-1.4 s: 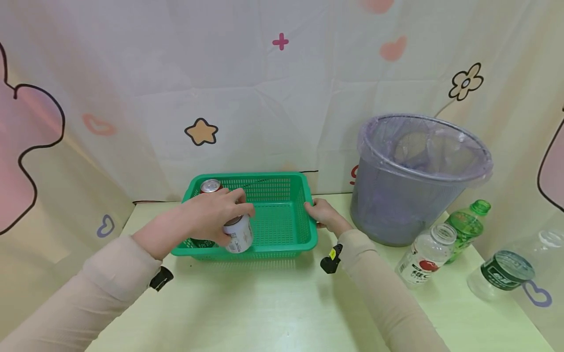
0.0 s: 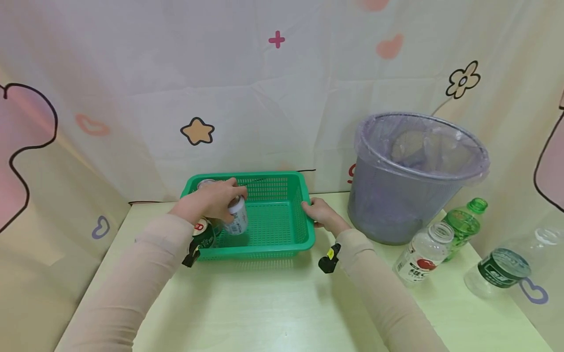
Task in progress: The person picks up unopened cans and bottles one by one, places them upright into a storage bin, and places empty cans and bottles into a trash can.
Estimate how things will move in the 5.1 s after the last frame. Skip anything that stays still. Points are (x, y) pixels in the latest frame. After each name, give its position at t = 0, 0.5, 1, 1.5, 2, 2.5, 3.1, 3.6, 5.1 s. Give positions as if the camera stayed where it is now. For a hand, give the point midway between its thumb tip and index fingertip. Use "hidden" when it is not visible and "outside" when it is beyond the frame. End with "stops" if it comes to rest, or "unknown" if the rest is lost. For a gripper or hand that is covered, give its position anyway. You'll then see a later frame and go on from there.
white and silver drink can: (236, 216) (237, 220) (237, 221) (238, 222) (237, 218) (237, 213) (237, 205) stops
left hand: (244, 208) (246, 211) (247, 211) (247, 213) (248, 210) (247, 201) (244, 190) stops

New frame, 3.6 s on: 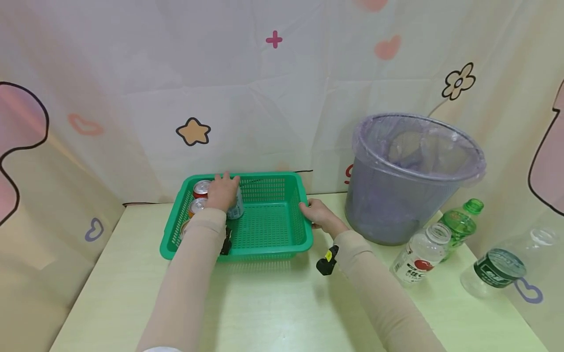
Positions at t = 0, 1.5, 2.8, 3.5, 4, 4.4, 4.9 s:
left hand: (240, 188) (238, 189) (247, 191) (256, 199) (267, 206) (277, 208) (296, 208)
right hand: (301, 204) (300, 203) (307, 199) (307, 205) (309, 210) (316, 213) (328, 217)

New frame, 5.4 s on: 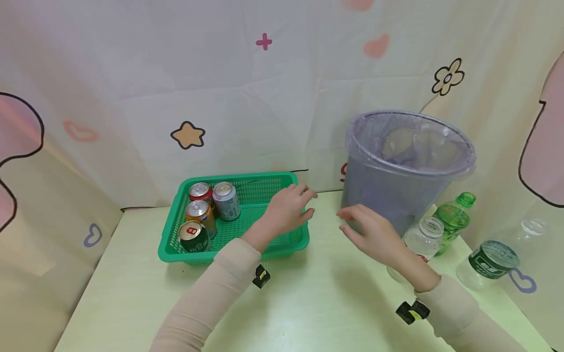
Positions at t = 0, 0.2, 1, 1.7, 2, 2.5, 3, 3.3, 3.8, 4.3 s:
left hand: (314, 202) (323, 201) (351, 177) (362, 153) (353, 142) (348, 140) (355, 142) stops
right hand: (338, 220) (348, 222) (406, 216) (435, 219) (443, 220) (448, 223) (449, 227) (448, 228) (432, 236) (423, 240)

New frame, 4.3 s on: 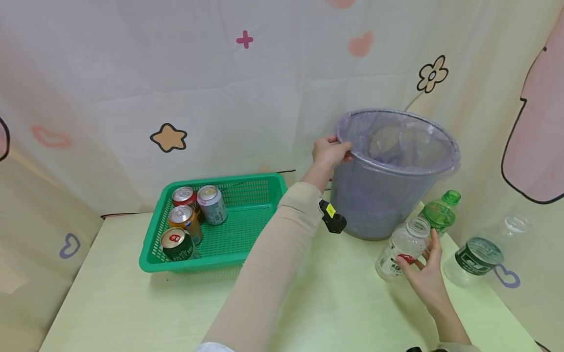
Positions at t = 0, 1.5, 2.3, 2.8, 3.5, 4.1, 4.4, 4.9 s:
clear bottle with red and white label: (403, 250) (404, 248) (409, 239) (419, 233) (431, 223) (440, 200) (443, 193) (456, 174)
right hand: (410, 239) (397, 242) (400, 234) (409, 229) (419, 219) (422, 203) (423, 199) (442, 182)

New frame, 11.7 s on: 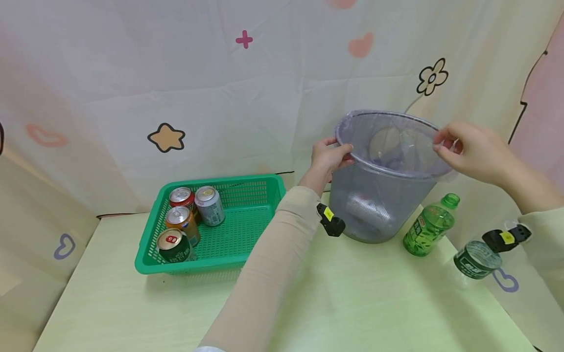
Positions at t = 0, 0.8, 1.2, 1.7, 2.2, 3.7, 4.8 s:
right hand: (428, 150) (458, 168) (480, 176) (505, 182) (524, 198) (503, 223) (486, 225)

